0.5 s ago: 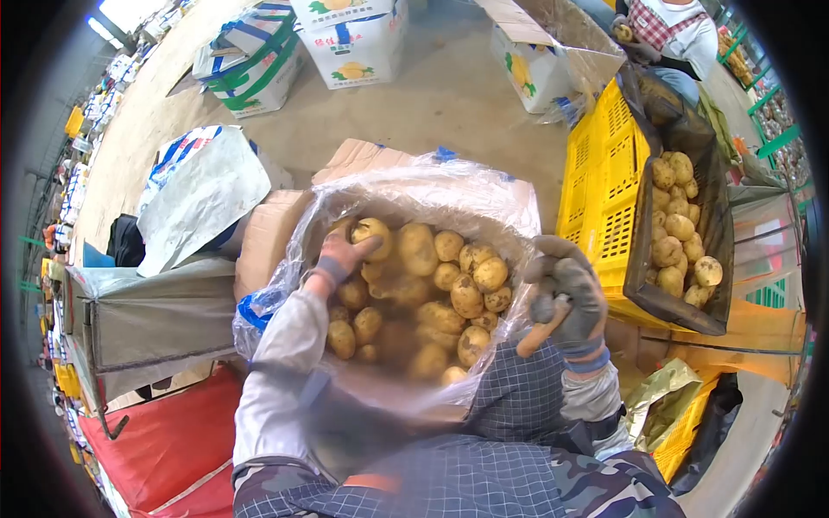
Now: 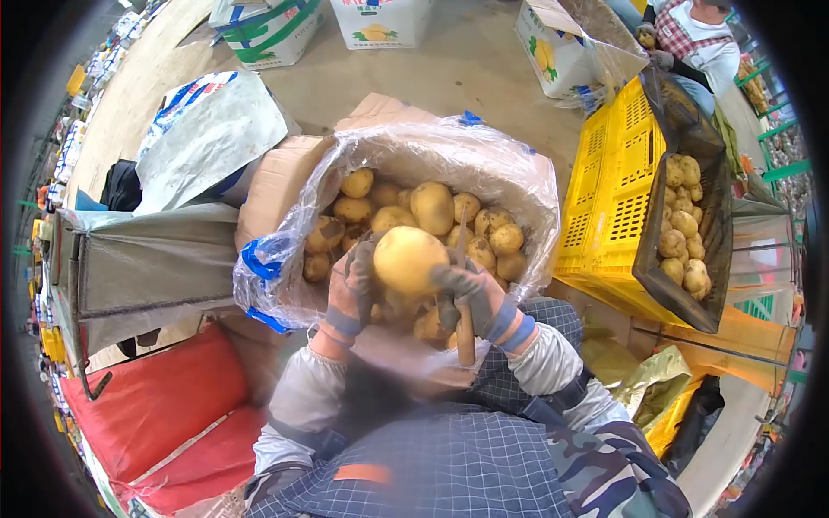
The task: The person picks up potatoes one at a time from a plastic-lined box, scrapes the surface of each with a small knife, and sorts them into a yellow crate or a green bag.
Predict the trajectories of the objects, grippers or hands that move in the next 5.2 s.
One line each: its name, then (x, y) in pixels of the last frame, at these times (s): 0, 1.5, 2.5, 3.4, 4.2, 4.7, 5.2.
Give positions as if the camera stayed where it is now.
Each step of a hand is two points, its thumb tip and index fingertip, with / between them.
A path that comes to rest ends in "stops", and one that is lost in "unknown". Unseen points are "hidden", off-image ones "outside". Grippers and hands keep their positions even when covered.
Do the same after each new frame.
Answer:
small wooden-handled knife: (464, 300) (499, 296) hidden (461, 269) (459, 286) (490, 337) (581, 374)
large smooth yellow potato: (411, 260) (376, 246) (396, 269) (389, 261) (386, 283) (425, 273) (620, 307)
left hand: (372, 248)/(387, 236) (357, 237)/(382, 242) (352, 246)/(397, 251) (357, 248)/(388, 248) (342, 245)/(383, 241) (358, 268)/(423, 242) (619, 352)/(624, 284)
right hand: (436, 269)/(423, 260) (485, 256)/(470, 245) (435, 286)/(439, 253) (422, 260)/(425, 234) (425, 272)/(425, 247) (460, 303)/(453, 265) (609, 317)/(593, 278)

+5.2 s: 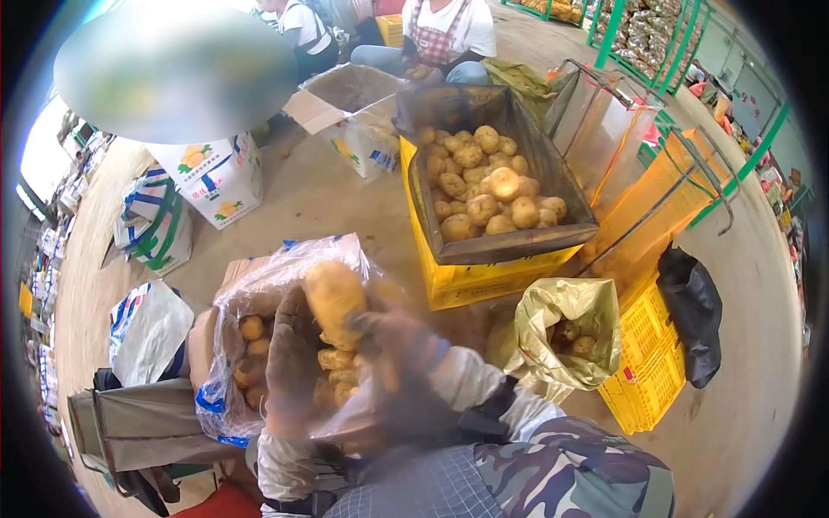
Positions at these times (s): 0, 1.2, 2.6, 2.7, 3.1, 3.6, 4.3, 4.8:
small wooden-handled knife: (385, 363) (305, 325) (589, 375) (582, 369) (520, 376) (377, 374) (386, 330) hidden
large smooth yellow potato: (337, 302) (257, 347) (569, 335) (565, 340) hidden hidden hidden hidden
oblong potato with dark blemishes: hidden hidden (341, 358) (333, 360) (291, 372) (280, 386) (338, 272) hidden
left hand: (277, 326)/(301, 290) (239, 346)/(257, 331) (340, 372)/(330, 345) (336, 374)/(324, 348) (290, 383)/(298, 365) (253, 373)/(288, 369) (332, 347)/(320, 330) (328, 366)/(314, 350)
right hand: (351, 313)/(345, 296) (285, 336)/(290, 324) (585, 319)/(573, 324) (576, 316)/(565, 325) (579, 322)/(581, 325) (323, 359)/(322, 333) (376, 266)/(363, 264) (590, 92)/(582, 95)

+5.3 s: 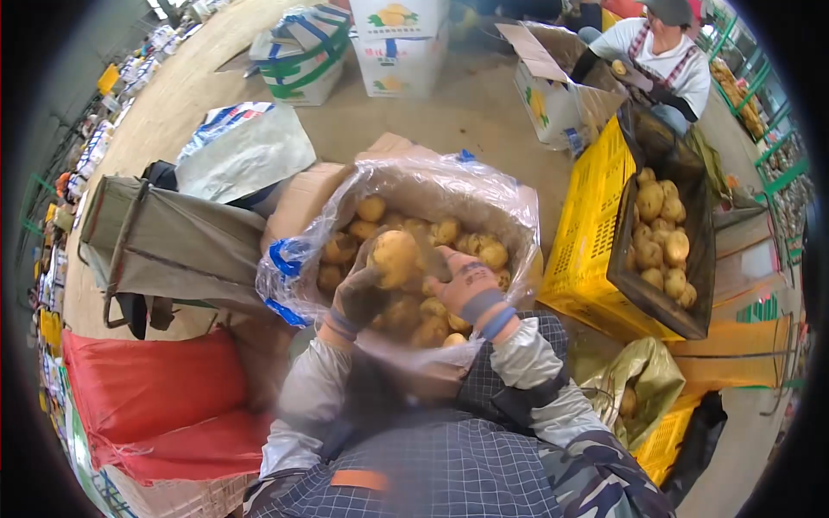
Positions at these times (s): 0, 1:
round yellow-brown potato: (395, 256) (414, 257)
left hand: (379, 278)/(388, 242) (415, 281)/(407, 231)

